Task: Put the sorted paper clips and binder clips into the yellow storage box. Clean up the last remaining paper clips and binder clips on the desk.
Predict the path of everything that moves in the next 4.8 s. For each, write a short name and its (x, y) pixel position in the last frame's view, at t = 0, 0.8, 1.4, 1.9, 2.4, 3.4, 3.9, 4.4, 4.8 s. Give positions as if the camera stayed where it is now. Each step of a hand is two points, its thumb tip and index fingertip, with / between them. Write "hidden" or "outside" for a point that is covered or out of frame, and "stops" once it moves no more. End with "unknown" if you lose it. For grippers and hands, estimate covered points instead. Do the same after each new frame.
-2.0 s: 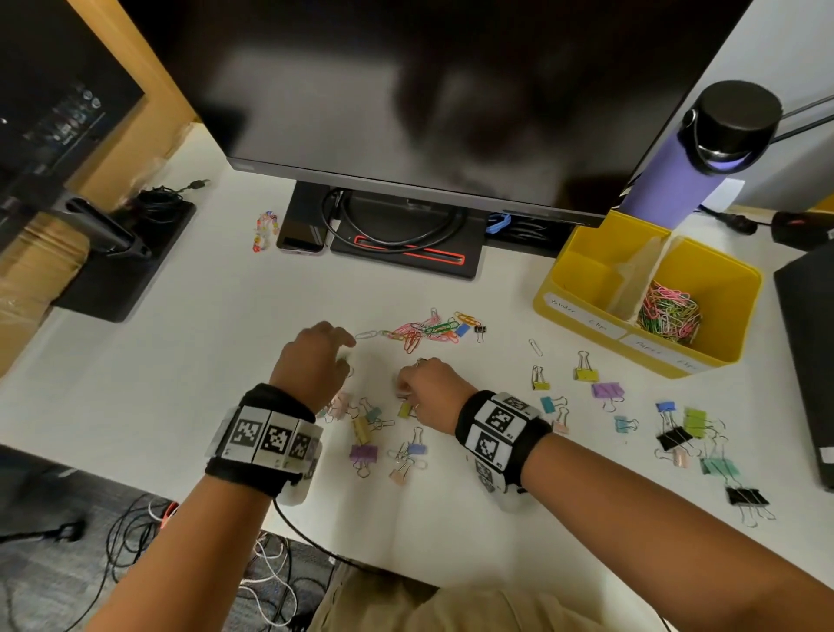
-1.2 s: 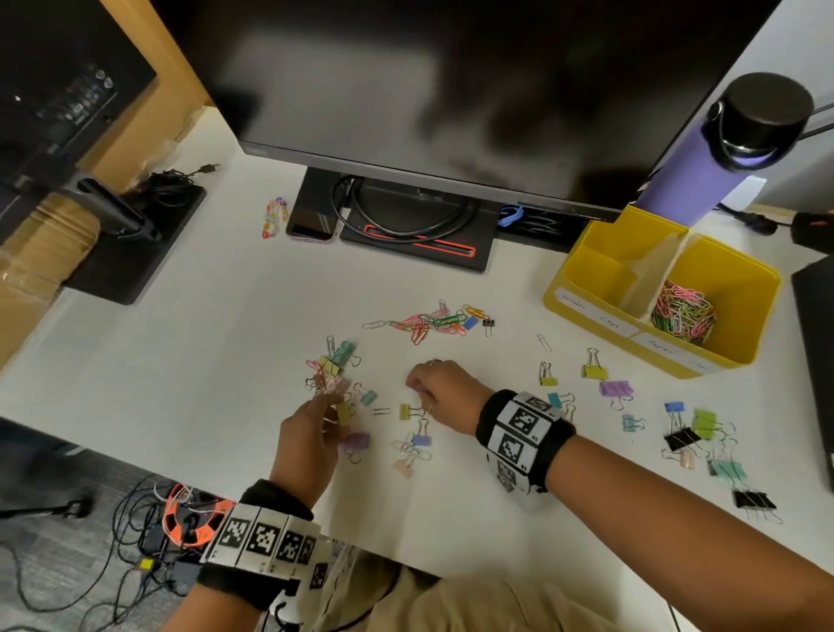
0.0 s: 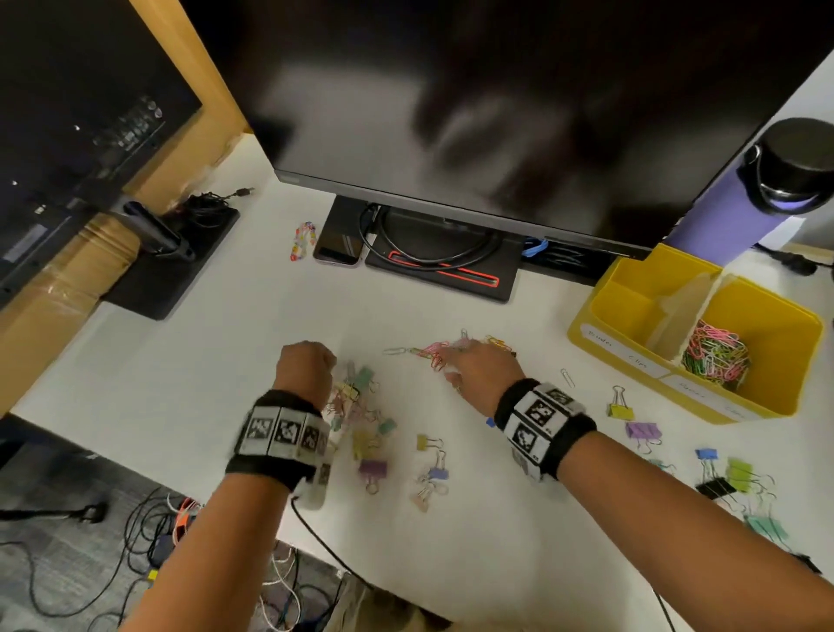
bunch of colored paper clips: (437, 354) (478, 369) (482, 379) stops
large yellow binder clip: (354, 395) (354, 395) (354, 395) (364, 385) (396, 356) (534, 376) hidden hidden hidden
left hand: (326, 358)/(330, 362) (401, 372)/(405, 378) (342, 400)/(331, 382) (361, 391)/(357, 384) (398, 369)/(405, 389) (424, 352)/(444, 367) (788, 339)/(753, 363) (542, 376)/(563, 365) (560, 537)/(536, 461)
right hand: (451, 367)/(435, 343) (460, 389)/(453, 376) (421, 411)/(431, 413) (401, 398)/(393, 391) (452, 361)/(441, 355) (510, 386)/(515, 364) (787, 413)/(767, 419) (699, 383)/(679, 368) (584, 471)/(561, 438)

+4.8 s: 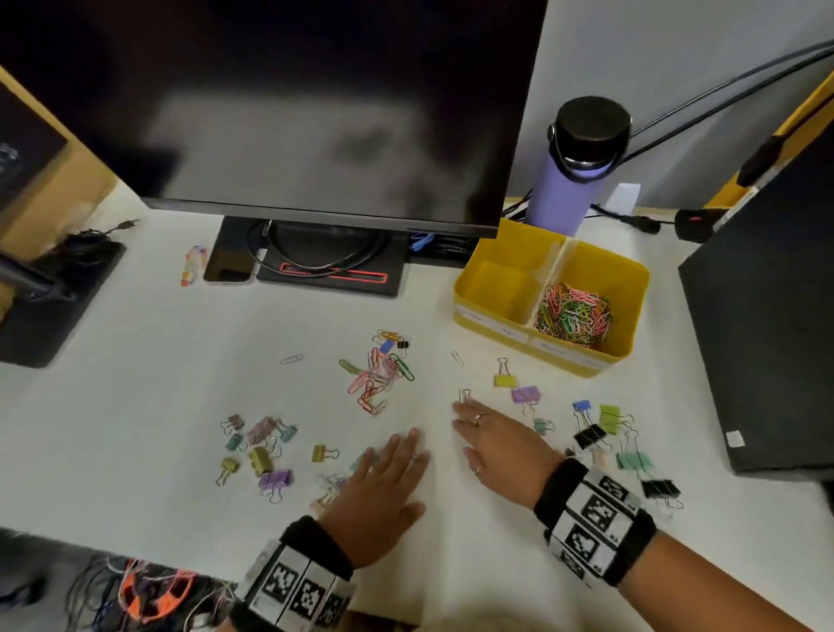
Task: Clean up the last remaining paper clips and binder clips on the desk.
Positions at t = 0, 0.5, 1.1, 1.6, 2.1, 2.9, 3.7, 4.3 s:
bunch of colored paper clips: (378, 374) (378, 374) (378, 374) (393, 376) (379, 381) (380, 390) (518, 341) (598, 312)
small blue binder clip: (387, 347) (387, 347) (395, 353) (419, 335) stops
left hand: (439, 506)/(427, 441) (305, 380)/(291, 359) (340, 404)/(342, 365) (371, 371)/(389, 332) (345, 393)/(344, 364) (380, 401)/(368, 373) (415, 369)/(410, 378) (571, 278)/(581, 265)
right hand: (467, 441)/(450, 415) (446, 362)/(443, 349) (395, 353)/(389, 351) (430, 334)/(418, 327) (452, 371)/(444, 353) (401, 380)/(393, 371) (499, 332)/(496, 330) (613, 309)/(600, 284)

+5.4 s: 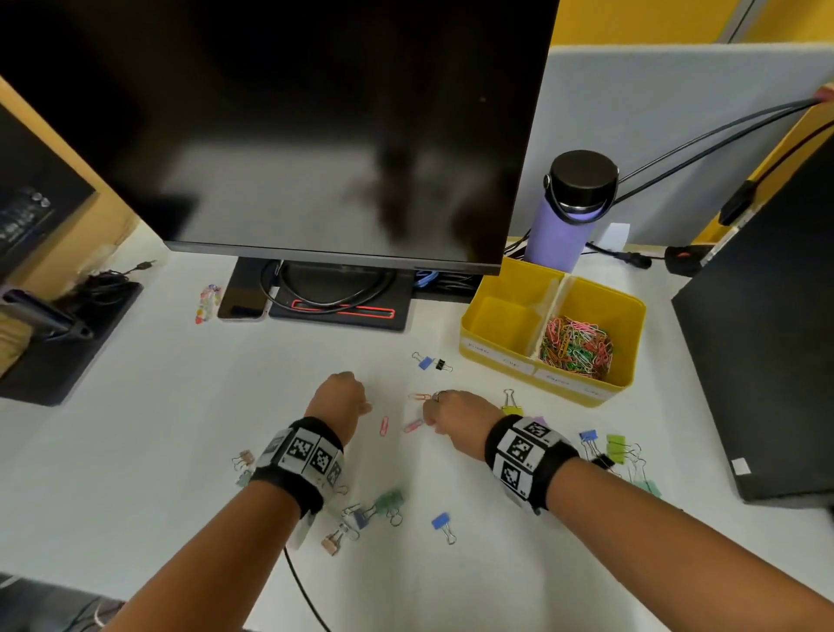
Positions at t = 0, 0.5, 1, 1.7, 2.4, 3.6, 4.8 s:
large yellow binder clip: (589, 494) (589, 494) (589, 494) (589, 494) (589, 494) (619, 455) hidden
small black binder clip: (440, 365) (440, 365) (440, 365) (440, 365) (440, 365) (440, 365) (480, 416)
bunch of black and green binder clips: (616, 461) (616, 461) (616, 461) (616, 461) (616, 461) (613, 454) (502, 320)
left hand: (368, 398)/(355, 402) (382, 411)/(370, 415) (386, 432)/(376, 441) (506, 386)/(510, 386) (534, 494)/(509, 399) (509, 426)/(504, 408) (507, 465)/(487, 411)
right hand: (446, 417)/(430, 416) (409, 438)/(403, 397) (425, 410)/(419, 405) (579, 380)/(566, 378) (643, 559)/(664, 469) (613, 468)/(599, 443) (593, 565)/(572, 457)

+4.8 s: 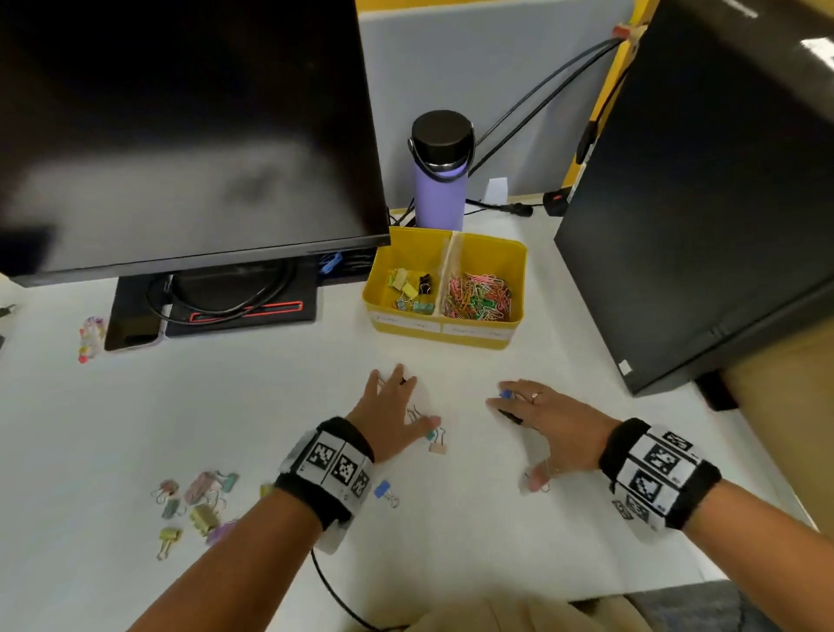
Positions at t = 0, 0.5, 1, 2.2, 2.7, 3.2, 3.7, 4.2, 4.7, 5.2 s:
mint green binder clip: hidden hidden hidden (340, 495) (345, 492) (366, 484) (374, 460) (382, 437) (421, 273) (401, 294)
blue binder clip: (382, 490) (382, 490) (382, 490) (382, 490) (382, 490) (382, 490) (392, 484) (401, 477) stops
periwinkle binder clip: hidden hidden hidden (303, 510) (324, 507) (347, 503) (362, 499) stops
bunch of pastel binder clips: (203, 507) (203, 507) (203, 507) hidden hidden (322, 501) (319, 488) (329, 454) (351, 311) (406, 299)
left hand: (434, 419)/(410, 376) (430, 427)/(437, 407) (408, 416)/(402, 407) (247, 465)/(209, 453) (367, 494)/(276, 445) (351, 555)/(304, 449) (343, 519)/(316, 462) (307, 460)/(313, 443) (348, 311)/(351, 305) (367, 295)/(379, 260)
right hand: (520, 484)/(490, 396) (528, 451)/(513, 442) (528, 431)/(509, 436) (529, 496)/(522, 486) (483, 460)/(467, 462) (378, 516)/(341, 460) (390, 471)/(349, 467) (387, 448)/(363, 443) (407, 290)/(401, 264) (434, 352)/(416, 347)

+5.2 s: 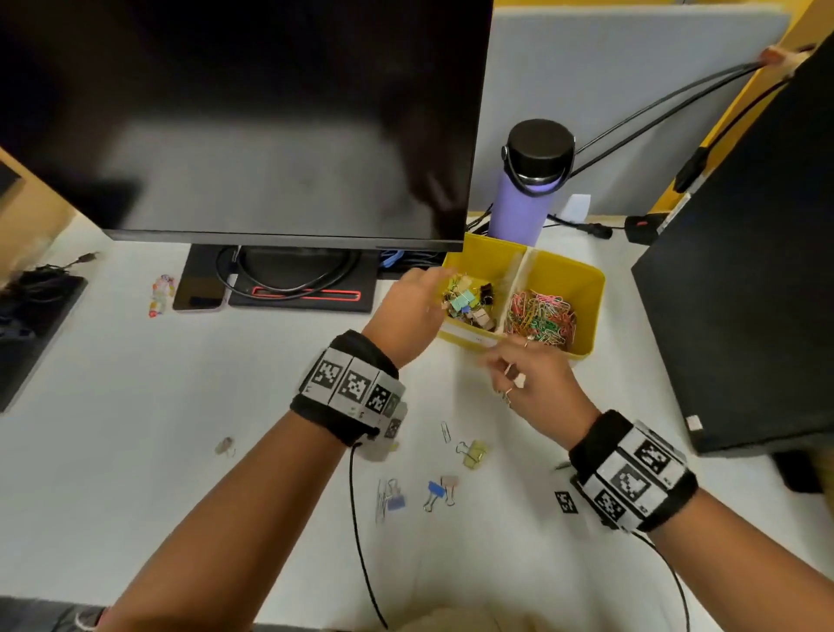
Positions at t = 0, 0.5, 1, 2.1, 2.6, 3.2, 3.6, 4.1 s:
blue binder clip: (437, 490) (437, 490) (433, 497) (447, 438) hidden hidden hidden hidden
small yellow binder clip: hidden hidden hidden (306, 473) (317, 447) hidden hidden hidden
silver paper clip: (446, 431) (446, 431) (446, 431) (424, 439) hidden hidden hidden hidden
left hand: (433, 303)/(450, 268) (268, 443)/(223, 424) (295, 475)/(303, 449) (315, 474)/(301, 461) (320, 421)/(320, 427) (381, 398)/(371, 388) (366, 400)/(365, 389) (368, 401)/(365, 394)
right hand: (493, 373)/(475, 365) (461, 472)/(451, 448) (450, 496)/(421, 472) (449, 455)/(435, 437) (423, 393)/(441, 425) (389, 426)/(383, 411) (401, 428)/(401, 419) (412, 415)/(406, 410)

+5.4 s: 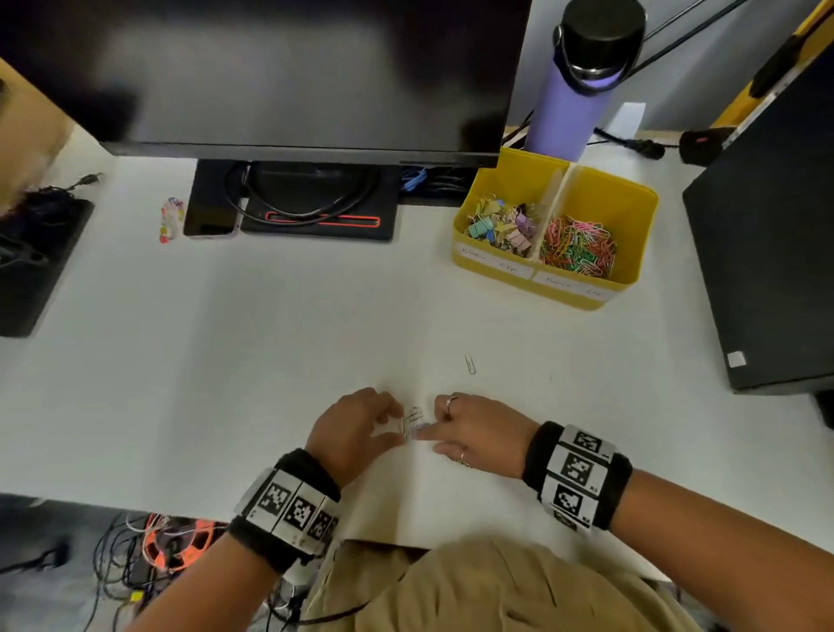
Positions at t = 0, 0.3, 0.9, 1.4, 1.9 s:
periwinkle binder clip: (417, 431) (454, 421) hidden hidden hidden
silver paper clip: (470, 365) (470, 365) (470, 365) (464, 363) (543, 321)
small bunch of silver paper clips: (403, 424) (400, 416) (426, 422) (415, 411) (483, 350)
left hand: (407, 437)/(402, 415) (394, 420)/(397, 395) (425, 418)/(410, 376) (406, 405)/(408, 392) (472, 346)/(469, 348)
right hand: (437, 445)/(418, 433) (450, 437)/(460, 434) (499, 212)/(495, 221) (468, 363)/(473, 364) (553, 325)/(553, 332)

